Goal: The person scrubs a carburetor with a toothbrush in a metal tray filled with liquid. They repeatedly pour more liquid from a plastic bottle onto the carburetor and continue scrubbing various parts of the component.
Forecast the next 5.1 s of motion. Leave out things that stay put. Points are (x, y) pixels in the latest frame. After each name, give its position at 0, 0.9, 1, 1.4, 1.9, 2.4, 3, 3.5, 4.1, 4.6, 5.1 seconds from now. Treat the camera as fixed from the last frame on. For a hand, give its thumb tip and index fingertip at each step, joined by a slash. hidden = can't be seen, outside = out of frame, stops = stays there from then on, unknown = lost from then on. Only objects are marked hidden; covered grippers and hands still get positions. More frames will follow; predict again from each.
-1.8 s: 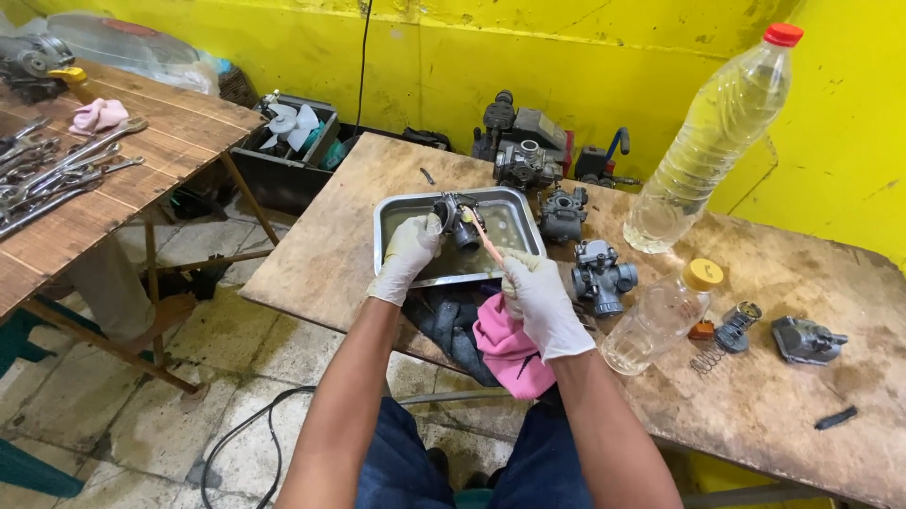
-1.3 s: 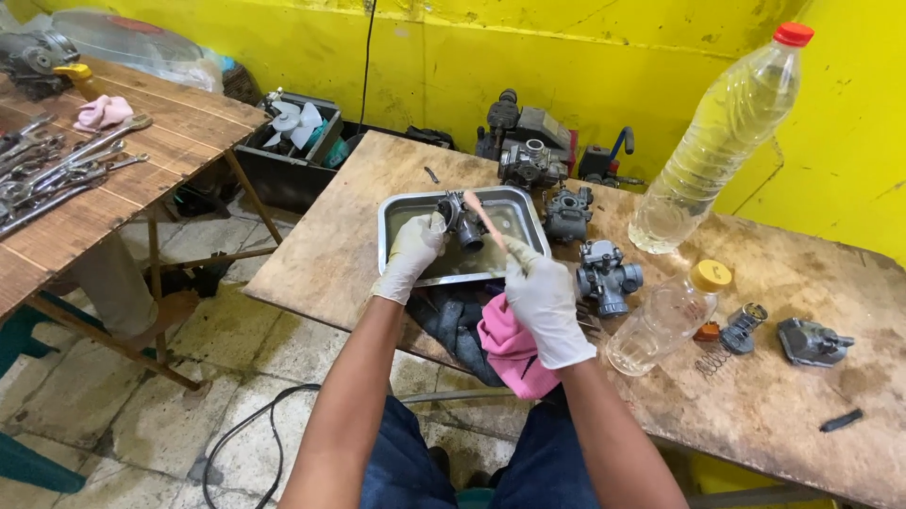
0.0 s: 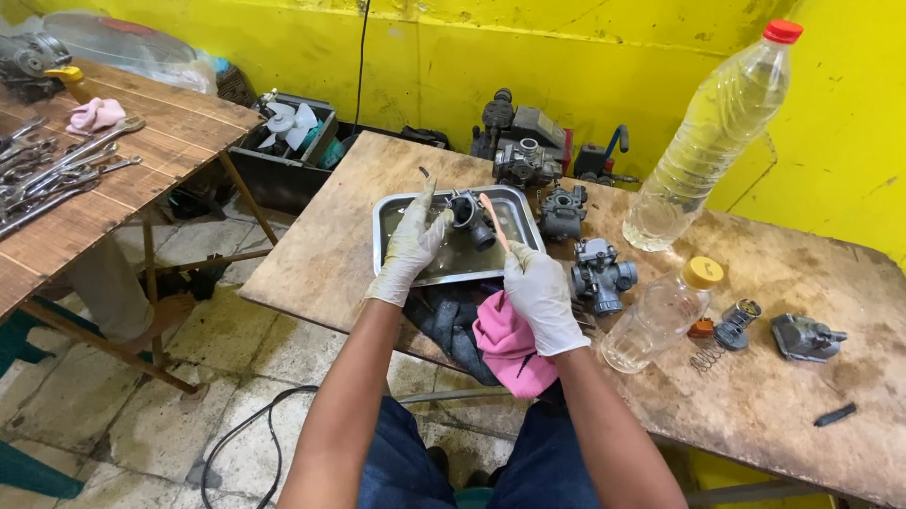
dark metal carburetor body: (467, 218) (444, 224) (443, 225) (438, 229) (444, 237) (448, 241) stops
peach toothbrush: (498, 228) (512, 237) (510, 251) (491, 251) (486, 253) (497, 258) (492, 267) (498, 262) (499, 265) (499, 257) (497, 258)
left hand: (455, 210)/(438, 181) (443, 221)/(434, 201) (440, 222)/(435, 200) (432, 232)/(444, 205) (433, 239)/(455, 215) (441, 237)/(463, 220) (438, 236)/(459, 222) (439, 240)/(459, 225) stops
right hand: (507, 255)/(506, 246) (520, 260)/(523, 249) (517, 262)/(519, 253) (507, 267)/(501, 260) (489, 255)/(484, 253) (495, 262)/(496, 255) (500, 266)/(495, 260) (513, 276)/(510, 271) (523, 277)/(515, 267) (527, 273)/(516, 261) (517, 256)/(512, 261)

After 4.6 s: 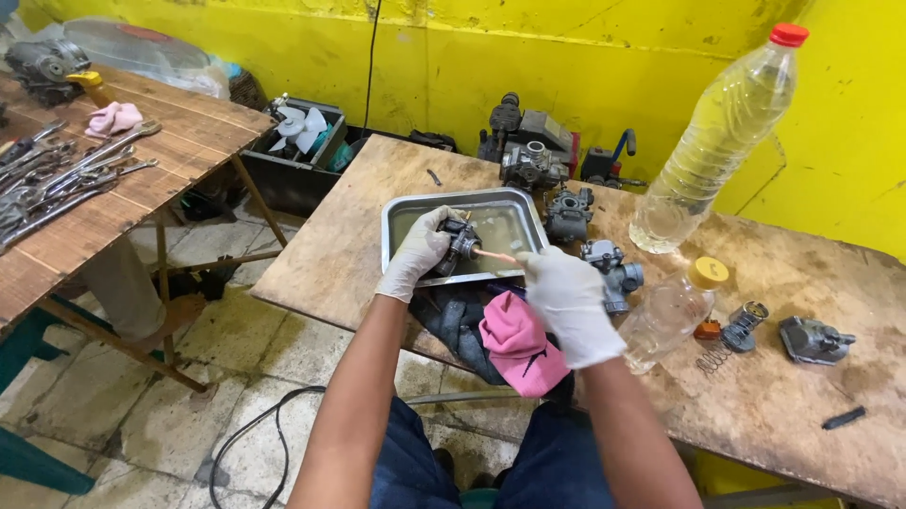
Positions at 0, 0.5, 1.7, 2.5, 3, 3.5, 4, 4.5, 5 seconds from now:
peach toothbrush: (507, 257) (505, 258) (510, 248) (491, 248) (489, 256) (489, 249) (487, 254) (489, 253) (489, 245)
right hand: (535, 272)/(524, 261) (525, 256)/(521, 261) (522, 283)/(519, 264) (502, 303)/(501, 267) (499, 322)/(497, 281) (496, 309)/(498, 268) (496, 321)/(494, 285) (495, 319)/(496, 278) (498, 303)/(496, 261)

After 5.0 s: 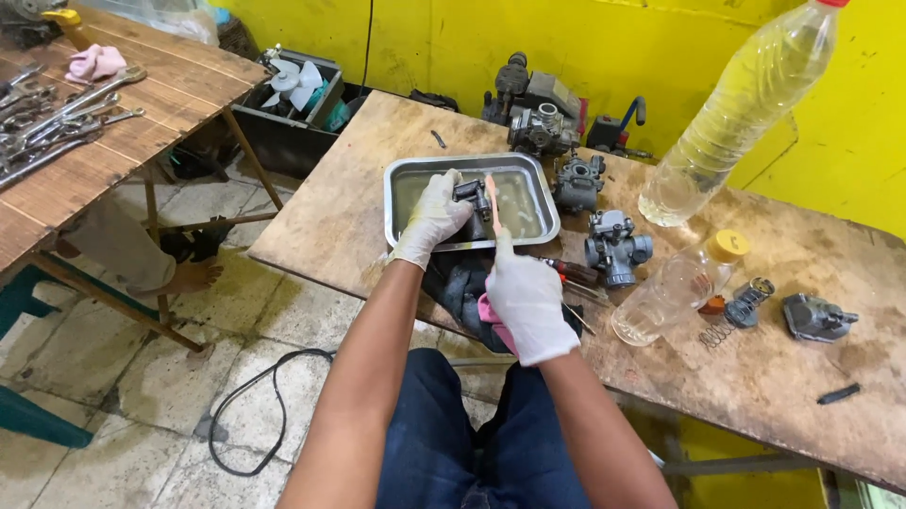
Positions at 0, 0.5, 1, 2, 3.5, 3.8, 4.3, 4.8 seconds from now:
peach toothbrush: (495, 211) (491, 218) (493, 214) (493, 209) (490, 208) (493, 215) (495, 216) (493, 230)
right hand: (503, 270)/(502, 227) (493, 270)/(499, 239) (497, 267)/(502, 236) (502, 254)/(503, 228) (495, 242)/(498, 229) (501, 261)/(500, 227) (501, 273)/(504, 235) (497, 294)/(500, 250)

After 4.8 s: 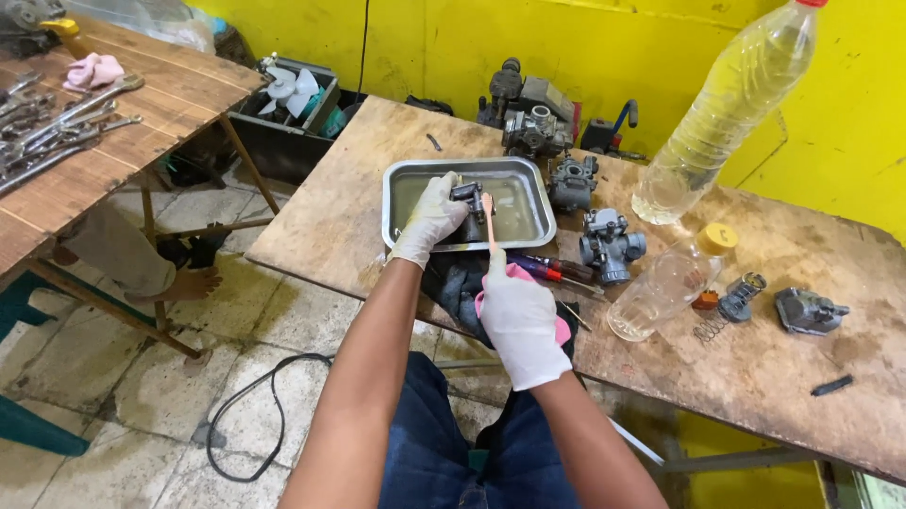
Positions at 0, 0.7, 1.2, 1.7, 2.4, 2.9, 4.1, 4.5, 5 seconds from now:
peach toothbrush: (490, 229) (490, 223) (490, 227) (527, 224) (528, 237) stops
small clear bottle with yellow cap: (668, 286) (668, 286) (668, 286) (668, 286) (668, 286) (668, 286) (671, 145) (573, 114) (558, 91)
left hand: (462, 207)/(461, 194) (459, 207)/(459, 192) (461, 208)/(462, 193) (461, 207)/(460, 194) (458, 206)/(461, 194) (460, 205)/(462, 193) (466, 204)/(463, 186) (478, 208)/(469, 166) (473, 202)/(464, 162)
right hand: (495, 291)/(498, 248) (494, 276)/(499, 242) (492, 290)/(498, 248) (527, 259)/(539, 224) (665, 344)/(725, 348) (723, 370)/(650, 331) (671, 108)/(671, 120) (548, 81)/(613, 68) (550, 60)/(591, 36)

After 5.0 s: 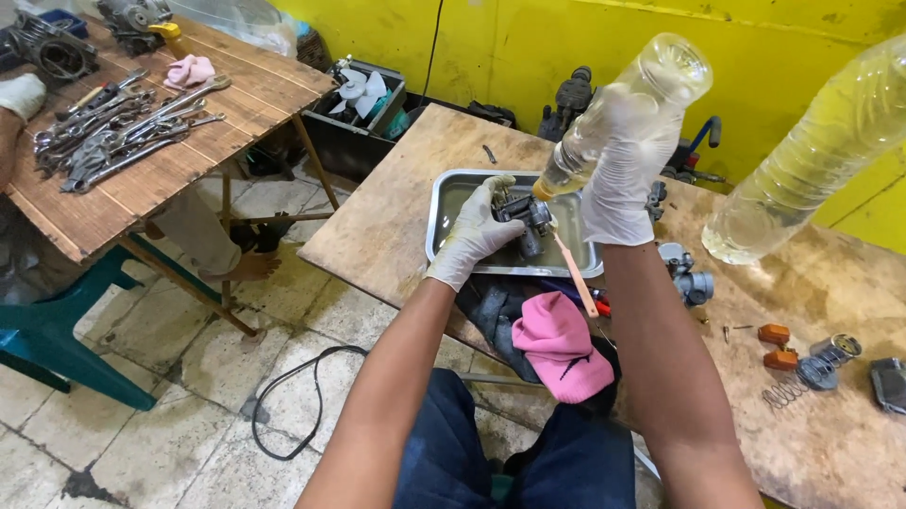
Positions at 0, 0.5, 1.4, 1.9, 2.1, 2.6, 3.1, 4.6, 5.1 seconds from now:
dark metal carburetor body: (522, 219) (523, 207) (542, 217) (548, 223) (549, 222) (554, 222) (556, 220) (521, 207) (523, 207)
small clear bottle with yellow cap: (620, 119) (624, 117) (643, 114) (643, 112) (632, 113) (650, 122) (647, 126) (645, 149) (606, 191)
left hand: (518, 225)/(513, 181) (525, 213)/(517, 179) (557, 227)/(557, 181) (545, 227)/(557, 186) (530, 226)/(558, 181) (533, 225)/(567, 178) (528, 228)/(562, 182) (521, 199)/(489, 171) (534, 224)/(513, 196)
right hand: (612, 86)/(664, 61) (635, 74)/(656, 53) (681, 71)/(676, 62) (672, 80)/(657, 70) (619, 80)/(650, 59) (647, 95)/(680, 58) (641, 85)/(658, 75) (640, 97)/(662, 82) (547, 205)/(581, 153)

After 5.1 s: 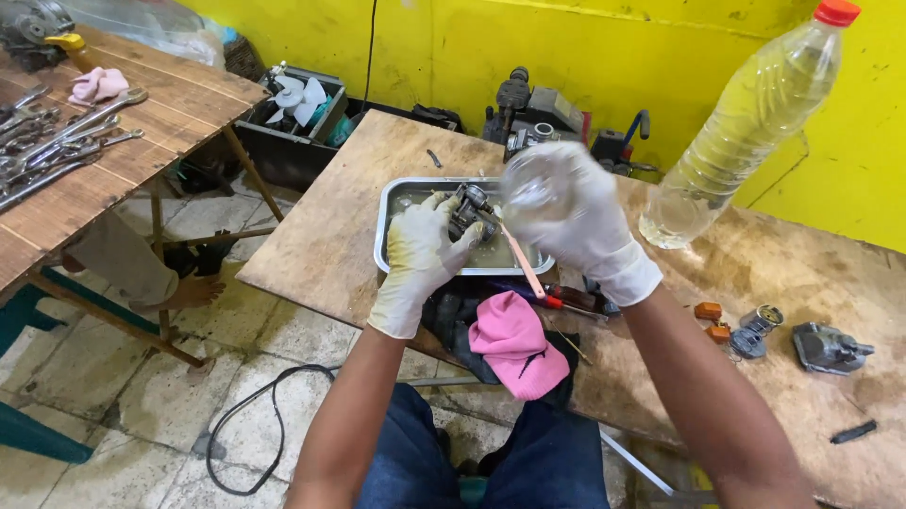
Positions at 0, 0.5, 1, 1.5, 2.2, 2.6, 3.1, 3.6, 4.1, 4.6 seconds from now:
small clear bottle with yellow cap: (545, 195) (715, 321) (688, 336) (670, 345) stops
pink cloth: (515, 344) (515, 344) (515, 344) (507, 336) (522, 341) (527, 343) (507, 337) (502, 327) (521, 328) (521, 328)
dark grey cloth: (452, 317) (452, 317) (452, 317) (452, 317) (476, 334) (476, 332) (442, 332) (395, 300) (388, 295) (377, 297)
left hand: (483, 228)/(460, 201) (455, 263)/(437, 234) (459, 286)/(445, 255) (456, 310)/(456, 281) (464, 333)/(470, 308) (451, 328)/(462, 320) (399, 305)/(408, 309) (336, 261)/(347, 262) (326, 258)/(331, 247) (316, 277)/(317, 278)
right hand: (492, 211)/(519, 158) (620, 331)/(624, 329) (624, 353)/(621, 338) (498, 355)/(487, 331) (524, 358)/(540, 346) (552, 333)/(560, 341) (558, 337)/(567, 343) (559, 340)/(567, 342) (451, 353)/(435, 332) (417, 345)/(407, 336)

